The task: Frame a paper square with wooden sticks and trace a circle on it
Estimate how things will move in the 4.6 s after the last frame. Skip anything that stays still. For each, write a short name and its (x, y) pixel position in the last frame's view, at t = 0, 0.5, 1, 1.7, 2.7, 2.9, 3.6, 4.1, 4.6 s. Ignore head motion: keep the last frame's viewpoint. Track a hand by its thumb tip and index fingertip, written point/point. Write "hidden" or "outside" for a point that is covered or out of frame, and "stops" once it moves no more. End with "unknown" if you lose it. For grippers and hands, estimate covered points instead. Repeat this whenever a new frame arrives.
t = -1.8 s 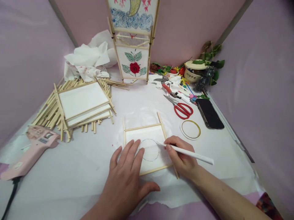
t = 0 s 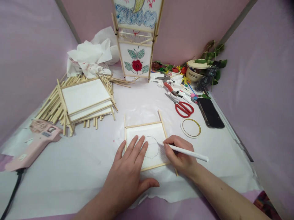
white pen: (183, 151) (184, 151) (185, 152) (186, 153) (170, 137) (170, 139) (168, 139) stops
right hand: (167, 145)/(164, 147) (167, 145)/(165, 148) (168, 146)/(168, 151) (168, 149)/(169, 154) (158, 136)/(157, 137) (159, 136)/(157, 138) (158, 138)/(155, 138) stops

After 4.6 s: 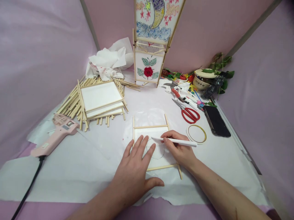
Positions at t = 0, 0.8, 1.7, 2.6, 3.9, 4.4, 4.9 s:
white pen: (175, 141) (174, 141) (174, 141) (174, 142) (178, 142) (179, 142) (181, 142)
right hand: (165, 139)/(162, 139) (165, 138)/(162, 139) (165, 139)/(162, 140) (165, 139)/(162, 140) (169, 139)/(166, 142) (170, 138)/(168, 142) (171, 138)/(170, 142)

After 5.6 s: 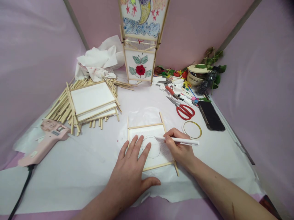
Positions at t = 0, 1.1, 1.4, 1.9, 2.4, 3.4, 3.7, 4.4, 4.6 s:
white pen: (177, 140) (179, 140) (180, 140) (180, 140) (179, 139) (181, 146) (182, 147) (183, 148) (184, 149)
right hand: (167, 136)/(167, 142) (169, 136)/(168, 141) (170, 136)/(169, 142) (170, 136)/(170, 142) (169, 137)/(169, 141) (170, 141)/(169, 145) (171, 141)/(169, 145) (172, 142)/(171, 147) (173, 142)/(172, 147)

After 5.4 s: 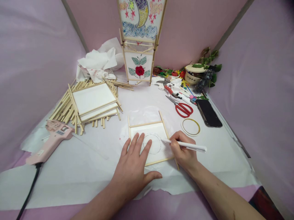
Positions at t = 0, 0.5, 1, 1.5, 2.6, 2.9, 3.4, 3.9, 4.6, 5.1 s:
white pen: (184, 144) (184, 145) (185, 145) (186, 146) (186, 146) (186, 147) (187, 150) (180, 148) (156, 127) (181, 137)
stick-framed paper square with a traced circle: hidden hidden hidden hidden hidden (150, 144) (150, 144) (148, 144) (156, 149) (153, 151)
right hand: (173, 139)/(172, 145) (174, 140)/(174, 146) (174, 140)/(174, 146) (174, 141)/(174, 147) (174, 141)/(174, 148) (175, 143)/(176, 149) (174, 144)/(174, 151) (171, 148)/(169, 139) (156, 127)/(148, 128) (170, 132)/(165, 133)

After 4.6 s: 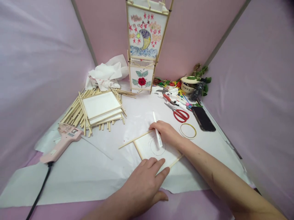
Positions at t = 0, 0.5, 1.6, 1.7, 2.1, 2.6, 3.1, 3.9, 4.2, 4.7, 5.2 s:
white pen: (157, 130) (179, 137) (168, 141) (168, 141) (169, 140) (170, 140) stops
left hand: (169, 200)/(170, 169) (157, 170)/(150, 145) (157, 176)/(152, 146) (157, 175)/(152, 146) (162, 175)/(152, 147) unknown
right hand: (157, 130)/(150, 131) (170, 133)/(165, 135) (162, 139)/(160, 141) (162, 139)/(160, 140) (162, 138)/(161, 139) (163, 137)/(162, 140) stops

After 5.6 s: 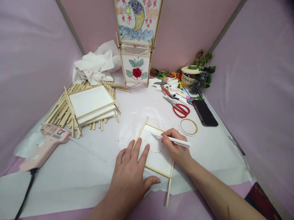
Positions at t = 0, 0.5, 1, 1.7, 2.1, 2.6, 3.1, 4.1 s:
white pen: (171, 139) (172, 139) (173, 139) (166, 143) stops
right hand: (164, 136)/(163, 139) (165, 136)/(164, 138) (167, 135)/(166, 138) (159, 141)/(157, 142) stops

